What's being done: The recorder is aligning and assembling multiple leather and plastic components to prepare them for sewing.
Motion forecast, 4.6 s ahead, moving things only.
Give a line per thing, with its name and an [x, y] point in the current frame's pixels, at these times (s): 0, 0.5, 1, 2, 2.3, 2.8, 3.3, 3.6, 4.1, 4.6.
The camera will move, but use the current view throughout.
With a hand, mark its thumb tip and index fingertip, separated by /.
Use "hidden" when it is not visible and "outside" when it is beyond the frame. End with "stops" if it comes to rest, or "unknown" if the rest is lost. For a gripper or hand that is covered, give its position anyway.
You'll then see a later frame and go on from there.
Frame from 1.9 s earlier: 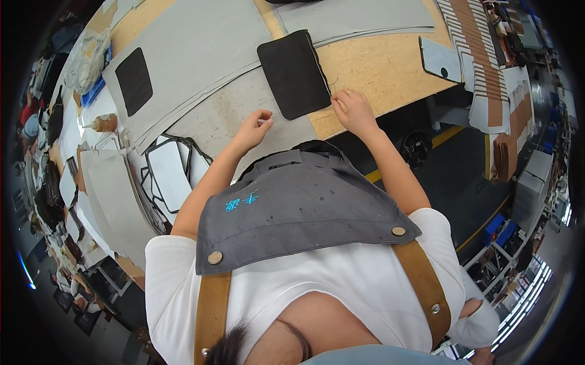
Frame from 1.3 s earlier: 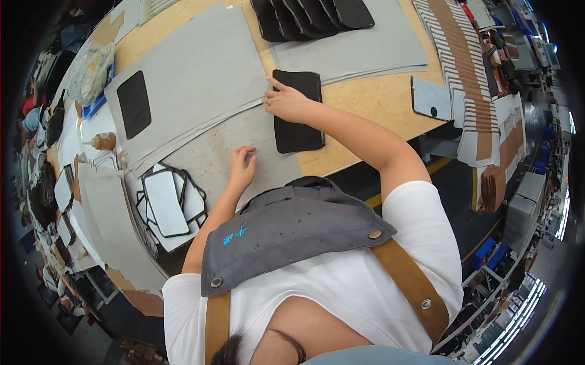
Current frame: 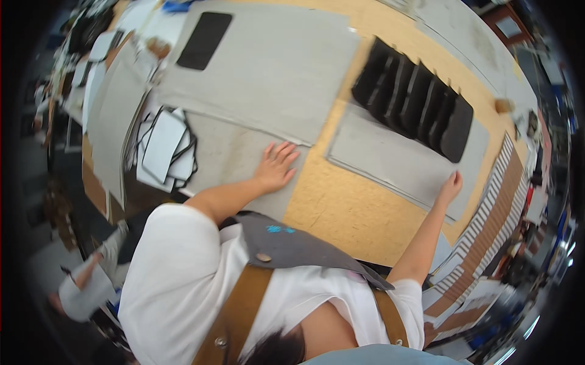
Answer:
white-lined panel with black border: [163, 146] [163, 146] [142, 134] [262, 175] stops
black leather panel with pale backing and round patch: [205, 40] [205, 40] [205, 40] [205, 40] [206, 35] [170, 30] [206, 144] [237, 152] [222, 157] [135, 206]
left hand: [292, 170]/[296, 152] [220, 130]/[211, 116] [143, 125]/[143, 118] [221, 54]/[219, 43] [220, 52]/[217, 48] [171, 28]/[174, 32] [217, 90]/[220, 93] [218, 117]/[223, 112] [217, 162]/[217, 151] [197, 138]/[202, 129]
right hand: [452, 172]/[454, 170] [341, 219]/[340, 215] [312, 200]/[311, 196] [313, 222]/[314, 219] [313, 225]/[315, 222] [305, 225]/[306, 222] [287, 196]/[286, 189] [292, 204]/[292, 200] [263, 181]/[262, 177] [198, 150]/[192, 144]

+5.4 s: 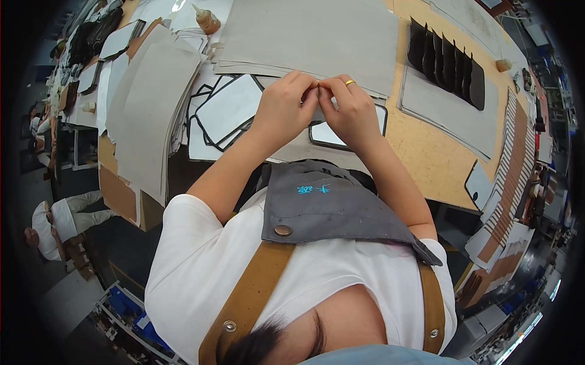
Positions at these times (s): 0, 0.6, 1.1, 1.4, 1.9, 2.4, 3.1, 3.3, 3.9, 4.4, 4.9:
black leather panel with pale backing and round patch: [317, 111] [312, 118] [325, 120] [322, 113] [374, 117] [402, 123] [345, 134] [343, 130] [341, 124] stops
left hand: [316, 91]/[316, 87] [311, 95]/[308, 98] [317, 104]/[313, 107] [318, 95]/[316, 97] [340, 132]/[351, 112] [346, 139]/[349, 123] [313, 122]/[316, 122] [312, 120]/[312, 118] [313, 124]/[317, 115] stops
right hand: [324, 91]/[326, 88] [321, 95]/[328, 95] [324, 98]/[326, 100] [333, 111]/[337, 106] [403, 116]/[405, 106] [427, 133]/[424, 119] [361, 120]/[359, 122] [356, 120]/[357, 123] [358, 125]/[359, 127] stops

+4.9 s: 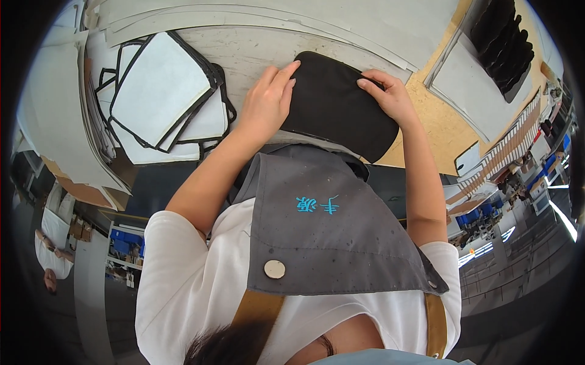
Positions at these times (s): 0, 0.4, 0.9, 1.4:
left hand: [292, 82]/[298, 66] [286, 84]/[296, 70] [298, 91]/[311, 70] [277, 87]/[294, 69]

